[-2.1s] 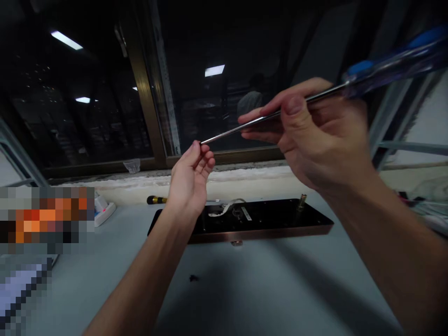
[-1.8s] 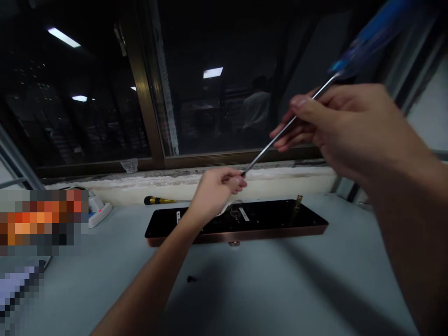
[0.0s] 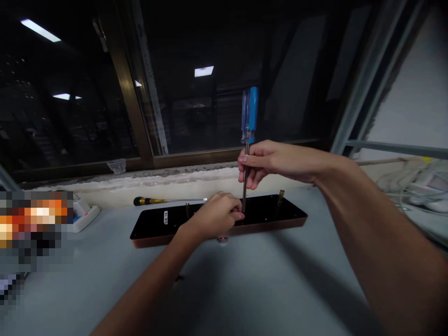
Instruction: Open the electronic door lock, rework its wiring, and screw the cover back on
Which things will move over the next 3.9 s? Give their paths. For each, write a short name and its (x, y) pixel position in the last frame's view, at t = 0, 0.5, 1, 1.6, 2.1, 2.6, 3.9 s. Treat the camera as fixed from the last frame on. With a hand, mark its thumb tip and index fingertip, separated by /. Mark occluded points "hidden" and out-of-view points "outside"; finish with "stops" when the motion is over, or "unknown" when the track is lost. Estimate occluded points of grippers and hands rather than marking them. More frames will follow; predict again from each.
blue-handled screwdriver: (248, 146) (250, 148) (242, 147) (334, 91) (432, 46) (352, 174) (300, 224)
left hand: (241, 215)/(242, 220) (226, 205)/(230, 203) (228, 208)/(231, 206) (231, 209)/(232, 208) (192, 276)/(204, 282) (171, 276)/(182, 288) (200, 253)/(195, 251)
right hand: (233, 164)/(242, 177) (228, 176)/(241, 176) (233, 185)/(244, 181) (302, 88)/(303, 120) (427, 0)/(370, 77) (349, 149)/(298, 173) (280, 196)/(258, 233)

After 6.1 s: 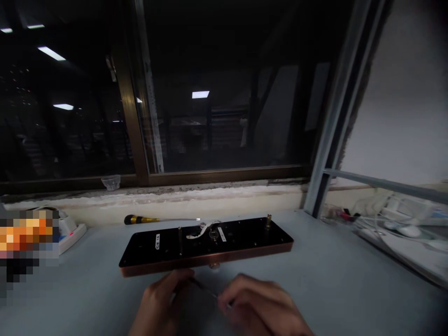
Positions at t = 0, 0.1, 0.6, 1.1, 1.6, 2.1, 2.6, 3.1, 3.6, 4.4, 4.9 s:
blue-handled screwdriver: hidden (294, 310) (283, 266) (286, 267) (283, 257) (289, 173) (283, 176) (273, 180) (269, 180) (267, 179) (264, 182)
small black screw: hidden hidden (197, 283) (190, 276) (189, 273) (258, 243) (255, 243) (255, 244) (258, 245) hidden hidden
left hand: (186, 288)/(194, 279) (186, 288)/(195, 278) (193, 297)/(201, 284) (190, 278)/(188, 280) (194, 288)/(190, 257) (195, 316)/(212, 322) (196, 314)/(211, 318) (195, 311)/(208, 319) (169, 267)/(180, 251) (169, 265)/(178, 247) (169, 264)/(178, 247)

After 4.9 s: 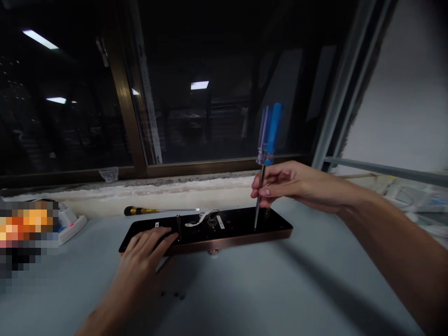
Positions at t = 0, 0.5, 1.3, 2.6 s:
blue-handled screwdriver: (263, 166) (275, 163) (320, 141) hidden
left hand: (169, 251)/(177, 235) (168, 251)/(176, 235) (182, 294)/(187, 308) (170, 266)/(170, 276)
right hand: (257, 192)/(256, 191) (245, 176)/(263, 189) (285, 137)/(292, 172) unknown

